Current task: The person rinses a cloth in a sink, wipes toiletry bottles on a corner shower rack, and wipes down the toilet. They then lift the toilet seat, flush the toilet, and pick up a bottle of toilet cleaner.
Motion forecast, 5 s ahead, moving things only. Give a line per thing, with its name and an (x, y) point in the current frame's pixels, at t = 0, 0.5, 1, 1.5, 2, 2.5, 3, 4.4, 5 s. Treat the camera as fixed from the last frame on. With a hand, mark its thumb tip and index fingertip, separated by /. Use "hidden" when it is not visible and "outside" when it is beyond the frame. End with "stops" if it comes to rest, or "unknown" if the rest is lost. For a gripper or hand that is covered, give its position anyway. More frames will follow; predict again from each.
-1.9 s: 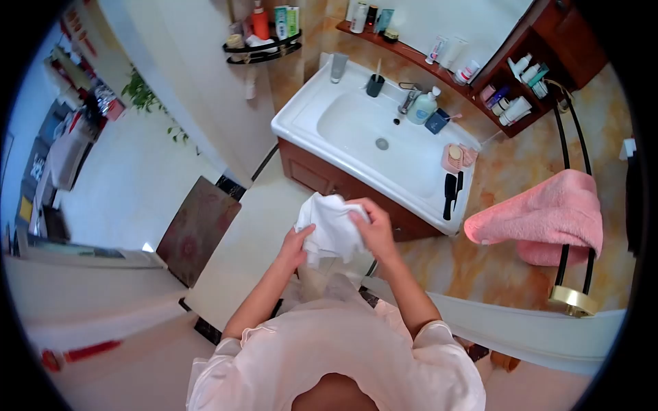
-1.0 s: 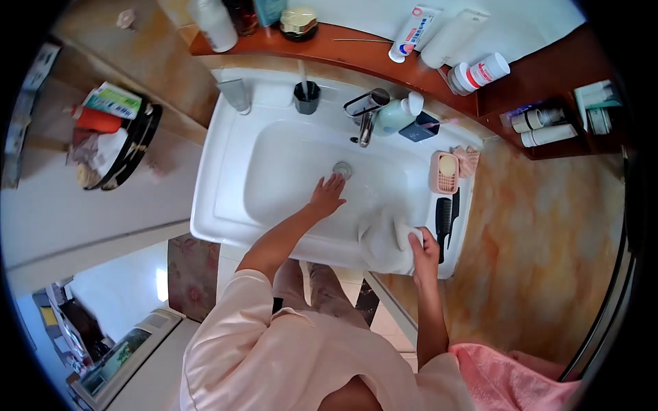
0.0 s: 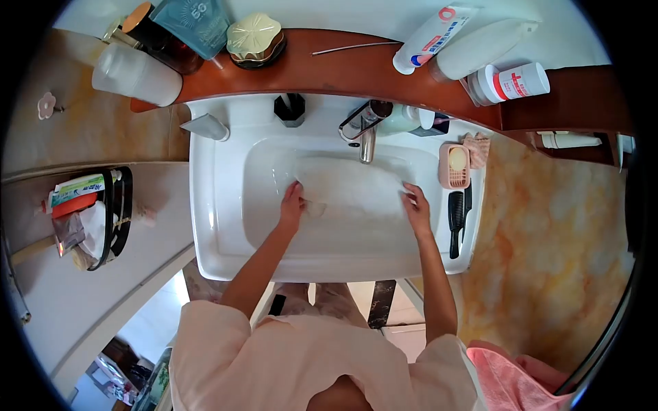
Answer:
white cloth: (352, 195) (341, 194) (331, 203) (345, 200) (327, 203) (335, 201) (337, 190) (328, 208) (331, 202)
left hand: (312, 192)/(307, 181) (326, 198)/(330, 178) (313, 189)/(328, 191) (339, 192)/(330, 183) (316, 198)/(324, 201) (322, 188)/(329, 187) (314, 196)/(310, 195) (310, 199)/(321, 200) (312, 192)/(321, 196)
right hand: (402, 195)/(405, 186) (355, 195)/(359, 176) (332, 217)/(333, 193) (354, 182)/(358, 185) (330, 214)/(327, 191) (337, 187)/(339, 195) (349, 197)/(349, 180) (327, 214)/(325, 199) (340, 177)/(340, 189)

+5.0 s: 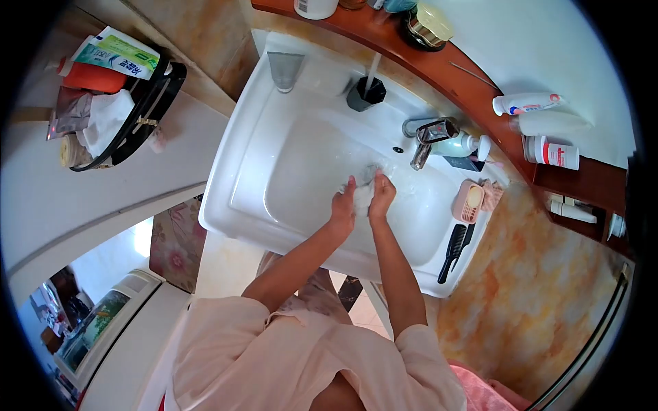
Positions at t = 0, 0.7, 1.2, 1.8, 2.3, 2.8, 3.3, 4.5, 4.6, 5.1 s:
white cloth: (363, 194) (362, 191) (405, 213) (371, 212) (380, 221) (440, 231) (375, 209) (367, 198) stops
left hand: (353, 178)/(356, 185) (362, 200)/(362, 173) (381, 203)/(387, 198) (374, 231)/(375, 215) (369, 215)/(368, 209) (371, 181)/(386, 177) (328, 189)/(335, 187) (371, 199)/(362, 183) (360, 185)/(354, 181) (356, 189)/(349, 183)
right hand: (380, 174)/(374, 185) (376, 198)/(378, 194) (448, 216)/(440, 206) (383, 218)/(376, 220) (397, 224)/(393, 219) (502, 248)/(498, 241) (416, 228)/(418, 228) (375, 191)/(379, 190) (381, 185)/(383, 184) (371, 202)/(381, 183)

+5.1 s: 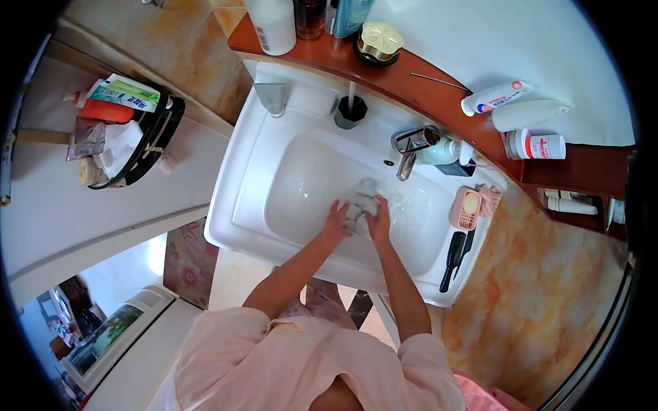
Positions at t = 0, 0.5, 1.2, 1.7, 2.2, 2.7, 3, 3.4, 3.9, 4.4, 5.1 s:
white cloth: (360, 210) (354, 218) (360, 206) (358, 218) (355, 212) (352, 223) (361, 220) (349, 207) (359, 221) (364, 234) (383, 242)
left hand: (349, 203)/(345, 198) (357, 187)/(365, 199) (349, 199)/(353, 202) (355, 198)/(361, 199) (345, 201)/(338, 200) (358, 197)/(368, 202) (359, 202)/(358, 201) (341, 209)/(337, 207) (357, 211)/(370, 212) (368, 230)/(379, 235) (378, 232)/(403, 251)
right hand: (366, 215)/(374, 196) (357, 210)/(358, 215) (361, 215)/(365, 198) (365, 205)/(363, 216) (366, 215)/(372, 203) (336, 237)/(342, 235) (373, 200)/(367, 211) (359, 217)/(363, 206) (395, 228)/(401, 215) (371, 205)/(369, 196) (434, 217)/(402, 181)

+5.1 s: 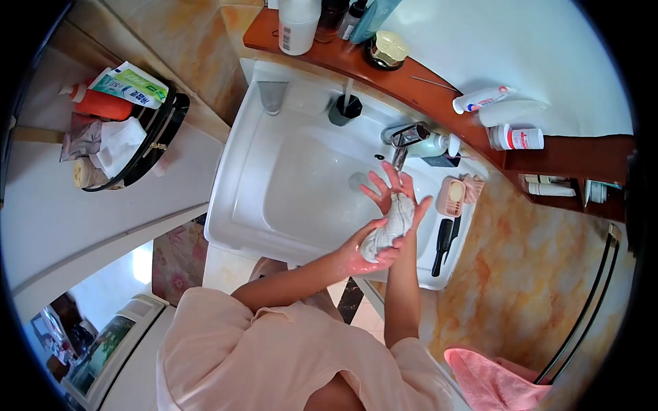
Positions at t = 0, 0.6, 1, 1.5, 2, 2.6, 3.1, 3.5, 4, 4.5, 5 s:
white cloth: (390, 226) (387, 227) (403, 218) (416, 225) (387, 326) outside (431, 406) (465, 389) (504, 348) (526, 315) (534, 306)
left hand: (384, 218)/(407, 233) (392, 241)/(390, 237) (407, 233)/(400, 221) (401, 247)/(411, 227) (367, 320)/(379, 304) outside (427, 410)/(433, 405) (462, 389)/(465, 386) (505, 346)/(506, 341) (529, 305)/(529, 303) (531, 297)/(530, 295)
right hand: (433, 202)/(404, 171) (398, 179)/(387, 178) (420, 177)/(411, 178) (462, 221)/(445, 199) (382, 352)/(399, 340) outside (426, 410)/(428, 409) (460, 393)/(462, 393) (502, 352)/(502, 351) (524, 325)/(523, 322) (536, 315)/(535, 314)

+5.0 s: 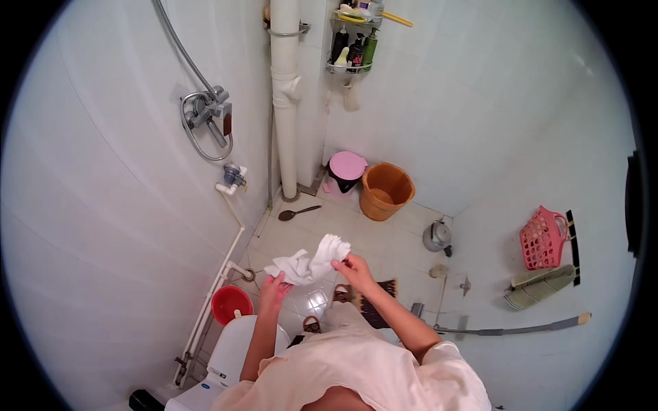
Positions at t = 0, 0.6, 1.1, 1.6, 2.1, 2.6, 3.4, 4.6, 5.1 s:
white cloth: (308, 262) (362, 185) (399, 106) (389, 76) (379, 59) (382, 56) (406, 68) (401, 77) (415, 60)
dark brown pump bottle with red label: (356, 52) (356, 52) (356, 52) (356, 52) (359, 51) (372, 42) (389, 74) (386, 89) (388, 94)
left hand: (282, 274)/(282, 270) (348, 205)/(345, 191) (389, 112)/(385, 106) (364, 70)/(361, 65) (362, 40)/(356, 35) (378, 35)/(376, 32) (398, 77)/(384, 66) (399, 88)/(384, 78) (397, 92)/(384, 79)
right hand: (332, 263)/(331, 257) (373, 188)/(372, 188) (417, 111)/(415, 104) (383, 70)/(380, 69) (374, 54)/(373, 51) (373, 50)/(371, 47) (399, 61)/(398, 59) (395, 73)/(394, 72) (402, 57)/(401, 57)

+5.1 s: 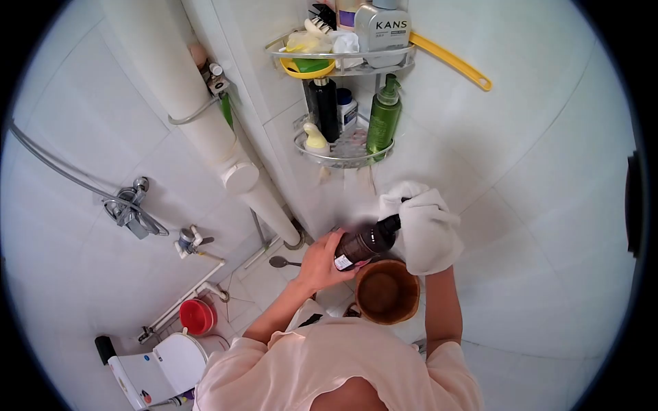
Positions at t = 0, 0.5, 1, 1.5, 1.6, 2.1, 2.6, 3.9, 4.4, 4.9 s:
white cloth: (426, 226) (403, 249) (421, 243) (403, 231) (393, 236) (368, 245) (338, 249) (361, 235) (387, 240) (392, 236)
dark brown pump bottle with red label: (365, 244) (373, 231) (375, 256) (372, 243) (363, 225) (369, 197) (364, 211) (347, 178) (353, 133) (352, 131)
left hand: (357, 270)/(345, 230) (373, 278)/(373, 239) (378, 298)/(373, 258) (370, 277)/(369, 248) (362, 254)/(366, 234) (357, 238)/(341, 199) (345, 190)/(357, 175) (345, 166)/(338, 157) (363, 119)/(357, 109) (357, 113)/(343, 95)
right hand: (394, 206)/(391, 206) (387, 243)/(385, 235) (396, 226)/(395, 214) (377, 226)/(376, 204) (369, 231)/(369, 212) (391, 200)/(361, 195) (373, 201)/(349, 197) (342, 236)/(345, 210) (393, 220)/(386, 217) (405, 214)/(393, 208)

